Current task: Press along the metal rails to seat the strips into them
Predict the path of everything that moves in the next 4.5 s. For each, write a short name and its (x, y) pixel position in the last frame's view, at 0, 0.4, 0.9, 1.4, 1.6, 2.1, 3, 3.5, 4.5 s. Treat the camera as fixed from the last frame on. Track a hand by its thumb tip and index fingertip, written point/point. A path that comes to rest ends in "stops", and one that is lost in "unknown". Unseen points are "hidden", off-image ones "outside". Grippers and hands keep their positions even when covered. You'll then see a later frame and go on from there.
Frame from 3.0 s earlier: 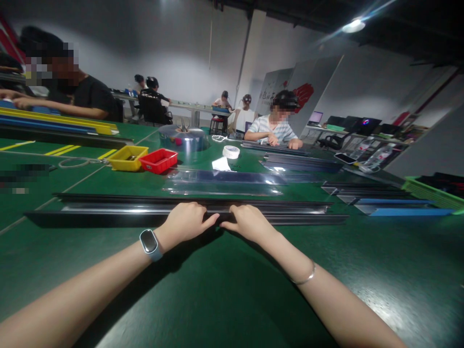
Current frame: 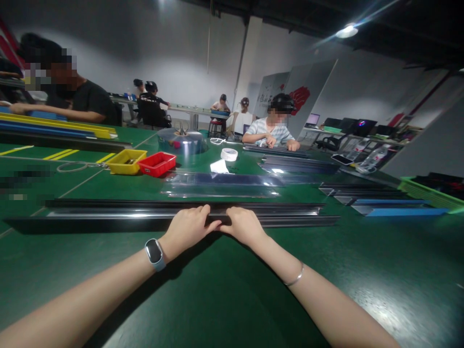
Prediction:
right hand: (218, 226)/(230, 219) (218, 226)/(228, 218) (217, 226)/(221, 216) (218, 225)/(227, 219) (218, 225)/(228, 219) (218, 224)/(231, 220) (223, 225)/(236, 221) (228, 227)/(241, 218) (220, 232)/(224, 218)

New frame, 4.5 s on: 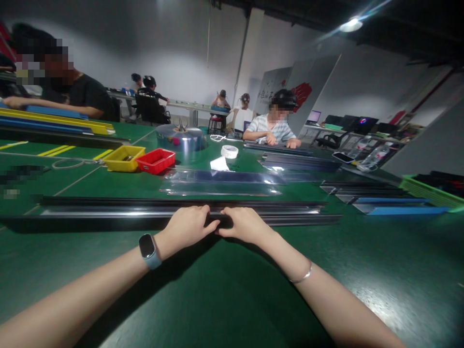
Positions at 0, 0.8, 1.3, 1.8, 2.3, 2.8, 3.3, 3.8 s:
right hand: (220, 231)/(224, 216) (220, 228)/(228, 217) (222, 226)/(230, 218) (224, 227)/(236, 218) (226, 226)/(239, 218) (228, 228)/(241, 217) (221, 228)/(226, 216) (219, 228)/(222, 217)

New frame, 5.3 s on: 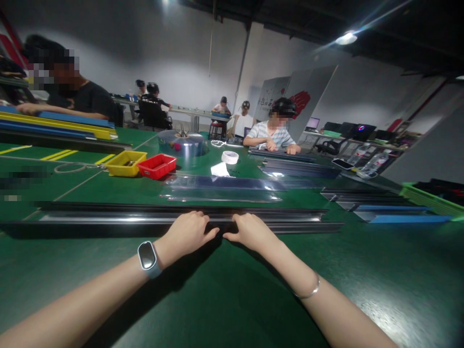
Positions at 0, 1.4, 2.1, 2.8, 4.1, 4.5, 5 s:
right hand: (226, 235)/(237, 226) (216, 237)/(221, 224) (216, 236)/(224, 228) (216, 236)/(227, 227) (218, 237)/(227, 227) (218, 236)/(228, 226) (218, 237)/(231, 227)

